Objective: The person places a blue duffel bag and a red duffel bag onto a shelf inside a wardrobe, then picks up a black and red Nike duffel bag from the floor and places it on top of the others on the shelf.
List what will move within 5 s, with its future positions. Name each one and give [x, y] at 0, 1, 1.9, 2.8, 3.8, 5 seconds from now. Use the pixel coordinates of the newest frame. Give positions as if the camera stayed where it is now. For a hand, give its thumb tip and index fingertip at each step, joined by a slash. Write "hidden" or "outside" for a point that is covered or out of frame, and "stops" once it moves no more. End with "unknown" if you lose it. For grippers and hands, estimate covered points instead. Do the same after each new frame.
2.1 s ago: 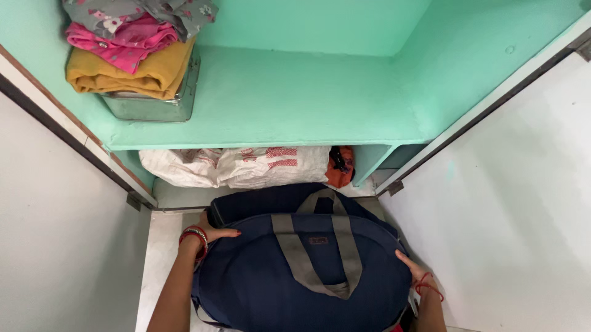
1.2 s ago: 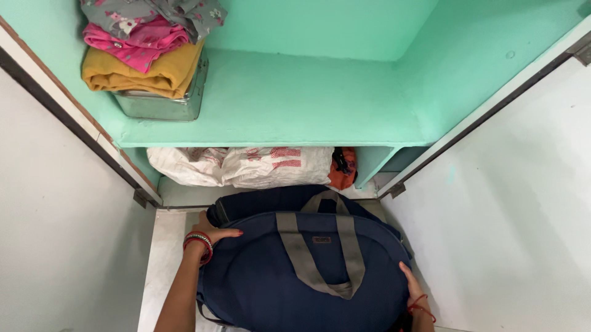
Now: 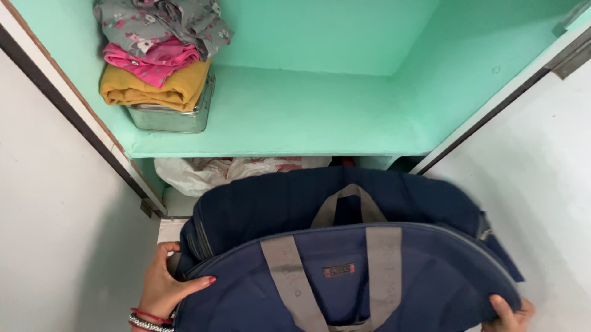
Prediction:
navy blue duffel bag: [342, 258] [380, 115] [345, 95] [335, 92] [329, 103] [339, 101]
left hand: [212, 279]/[179, 249] [226, 113]/[189, 82] [297, 57]/[284, 34] [296, 58]/[279, 26] [293, 69]/[272, 38] [315, 175]/[319, 124]
right hand: [497, 295]/[496, 286] [535, 167]/[532, 150] [463, 102]/[482, 102] [409, 98]/[427, 82] [400, 106]/[415, 88] [378, 151]/[395, 126]

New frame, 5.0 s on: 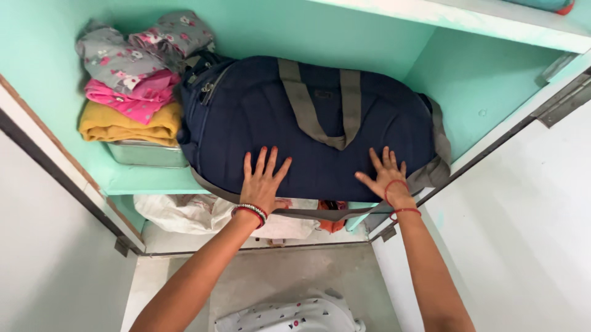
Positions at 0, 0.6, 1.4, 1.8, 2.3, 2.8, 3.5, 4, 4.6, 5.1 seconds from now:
navy blue duffel bag: [312, 129] [316, 110] [314, 118] [318, 103] [315, 104] [319, 116] [315, 124] [311, 122] [287, 127] [287, 127]
left hand: [289, 207]/[290, 156] [286, 184]/[290, 138] [297, 193]/[284, 154] [299, 194]/[285, 151] [282, 109]/[272, 67] [267, 108]/[240, 60] [260, 136]/[245, 78] [286, 136]/[268, 87] [362, 248]/[365, 226] [405, 316]/[399, 295]
right hand: [356, 176]/[372, 149] [347, 190]/[356, 154] [350, 182]/[360, 162] [352, 187]/[363, 164] [391, 140]/[404, 118] [407, 113]/[432, 85] [398, 122]/[415, 97] [395, 176]/[413, 155] [394, 310]/[406, 302] outside

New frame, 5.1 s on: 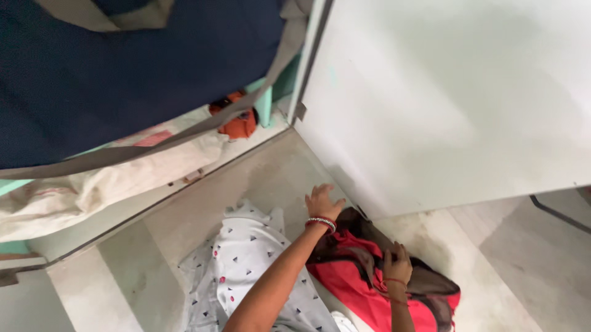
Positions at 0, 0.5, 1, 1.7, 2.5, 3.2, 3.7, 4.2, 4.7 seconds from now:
red and brown duffel bag: [379, 281] [389, 273] [392, 275] [381, 284] [361, 285] [322, 236] [291, 244] [253, 231] outside
left hand: [344, 202]/[332, 186] [338, 251]/[334, 214] [343, 256]/[321, 221] [328, 251]/[315, 225] [329, 219]/[310, 212] [305, 163]/[289, 157] [236, 186]/[199, 178] outside outside
right hand: [388, 246]/[397, 237] [424, 289]/[461, 293] [414, 296]/[446, 316] [399, 312]/[402, 314] [398, 301]/[392, 306] [376, 270]/[361, 272] [369, 271]/[376, 260] [384, 252]/[402, 237] [331, 52]/[354, 30]

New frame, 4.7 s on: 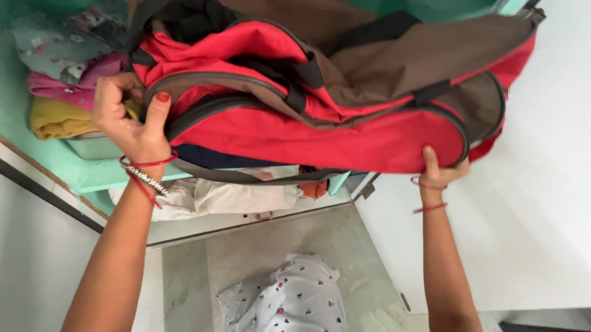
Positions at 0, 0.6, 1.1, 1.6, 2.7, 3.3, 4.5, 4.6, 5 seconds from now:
navy blue duffel bag: [222, 157] [222, 157] [222, 157] [222, 157] [222, 157] [222, 157] [264, 103] stops
red and brown duffel bag: [332, 92] [336, 37] [312, 44] [314, 55] [316, 36] [311, 25] stops
left hand: [168, 91]/[145, 94] [199, 3]/[178, 16] outside outside outside [285, 117]/[285, 113] [217, 160]/[207, 147] [214, 157]/[206, 149] [197, 89]/[191, 66]
right hand: [428, 146]/[446, 138] [420, 76]/[431, 73] [393, 56]/[422, 48] [382, 60]/[383, 28] [313, 113]/[312, 68] [322, 175]/[323, 164] [348, 106]/[353, 108] [348, 105]/[353, 107] [326, 112]/[329, 109]

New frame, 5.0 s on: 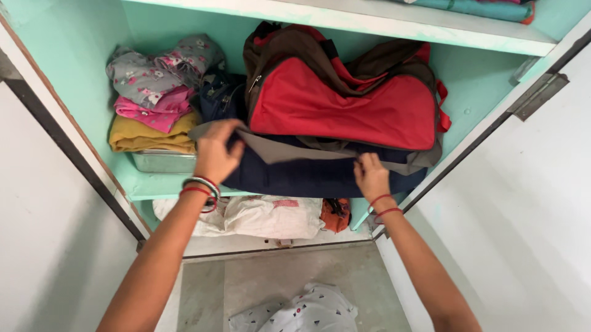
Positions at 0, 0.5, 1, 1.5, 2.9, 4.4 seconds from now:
navy blue duffel bag: [300, 166] [307, 165] [310, 170] [318, 168] stops
red and brown duffel bag: [344, 94] [344, 94] [344, 94] [344, 94] [353, 114] [354, 99]
left hand: [240, 143]/[237, 125] [278, 175]/[276, 147] [291, 153]/[273, 124] [305, 120]/[303, 107] [300, 105]/[288, 60] [315, 21]/outside
right hand: [356, 163]/[359, 161] [340, 166]/[347, 149] [336, 152]/[343, 136] [345, 151]/[344, 138] [354, 120]/[368, 103] [406, 41]/[409, 0]

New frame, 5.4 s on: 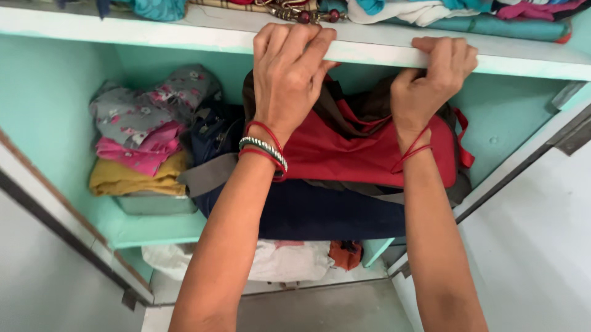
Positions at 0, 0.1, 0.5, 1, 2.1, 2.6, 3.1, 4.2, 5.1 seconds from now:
left hand: [334, 58]/[333, 29] [334, 50]/[332, 18] outside outside outside outside unknown
right hand: [418, 72]/[419, 50] [418, 59]/[420, 42] [422, 19]/[421, 6] outside outside outside unknown

